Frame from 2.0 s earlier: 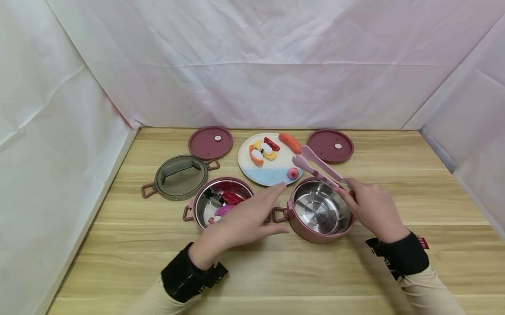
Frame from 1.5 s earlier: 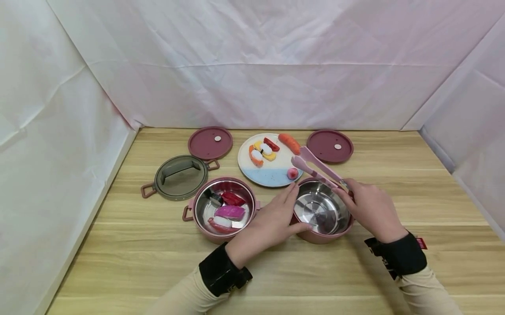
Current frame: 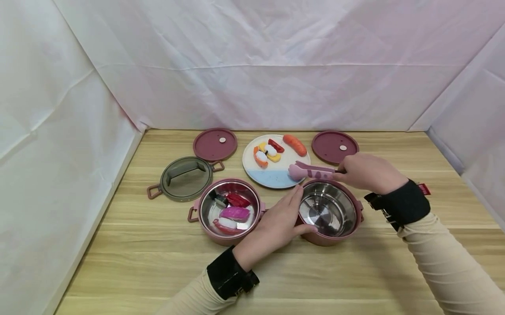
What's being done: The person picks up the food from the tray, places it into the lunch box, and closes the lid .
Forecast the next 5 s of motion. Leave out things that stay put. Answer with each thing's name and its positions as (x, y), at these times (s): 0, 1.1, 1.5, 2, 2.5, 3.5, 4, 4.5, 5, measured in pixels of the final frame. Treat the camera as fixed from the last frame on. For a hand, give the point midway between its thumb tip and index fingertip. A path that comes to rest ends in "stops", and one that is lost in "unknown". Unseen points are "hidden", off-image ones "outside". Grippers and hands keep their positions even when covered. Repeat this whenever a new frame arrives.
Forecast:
pink tongs: (317, 173) (327, 164) (345, 173) (348, 196) (336, 208) (344, 190) (338, 160) (323, 145) (314, 147)
small round pink toy food: hidden hidden (310, 169) (314, 196) (311, 200) (306, 207) stops
right hand: (338, 184) (352, 178) (375, 190) (378, 212) (361, 220) (371, 207) (363, 178) (340, 155) (328, 154)

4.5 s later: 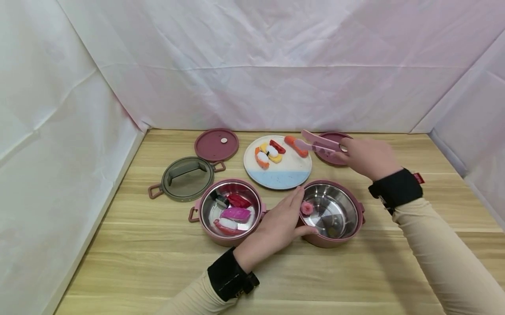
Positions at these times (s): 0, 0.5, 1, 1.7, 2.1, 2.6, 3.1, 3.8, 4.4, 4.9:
pink tongs: (324, 146) (316, 148) (315, 148) (316, 147) (318, 148) (321, 147) (322, 147) (316, 153) (317, 150) (317, 157)
orange toy sausage: (296, 146) (296, 146) (296, 146) (296, 146) (296, 144) (296, 143) (296, 144) (294, 151) (295, 150) (299, 158)
right hand: (342, 156) (330, 156) (332, 158) (332, 159) (340, 158) (341, 158) (342, 159) (337, 162) (345, 159) (337, 159)

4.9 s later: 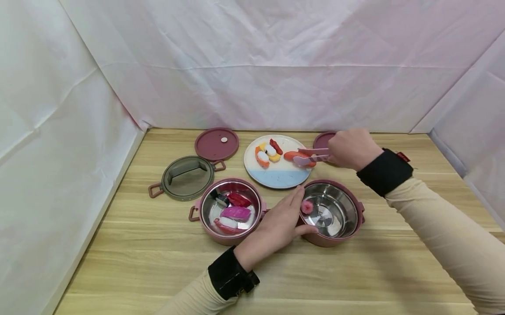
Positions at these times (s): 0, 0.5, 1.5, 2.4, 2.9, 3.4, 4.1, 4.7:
pink tongs: (317, 156) (317, 150) (333, 147) (332, 171) (342, 161) (365, 194) (360, 188) (308, 143)
orange toy sausage: (299, 157) (298, 153) (308, 181) (308, 180) (310, 168) (327, 198) (323, 199) (323, 199)
right hand: (337, 158) (342, 149) (363, 151) (357, 169) (370, 161) (394, 195) (382, 191) (332, 147)

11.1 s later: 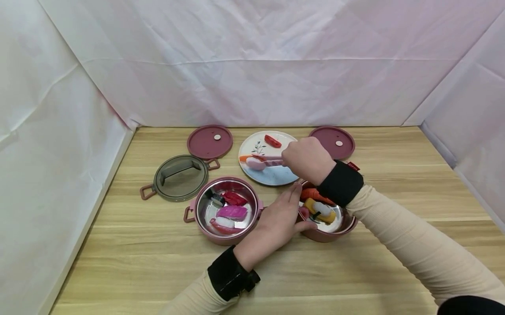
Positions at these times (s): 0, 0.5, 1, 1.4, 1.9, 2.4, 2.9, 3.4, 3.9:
pink tongs: (272, 162) (290, 156) (334, 166) (354, 196) (350, 213) (351, 207) (350, 156) (326, 142) (297, 138)
orange and white toy sushi: (249, 161) (265, 152) (300, 158) (314, 189) (313, 207) (319, 221) stops
right hand: (289, 164) (313, 162) (364, 179) (388, 206) (385, 223) (378, 216) (375, 174) (346, 148) (315, 141)

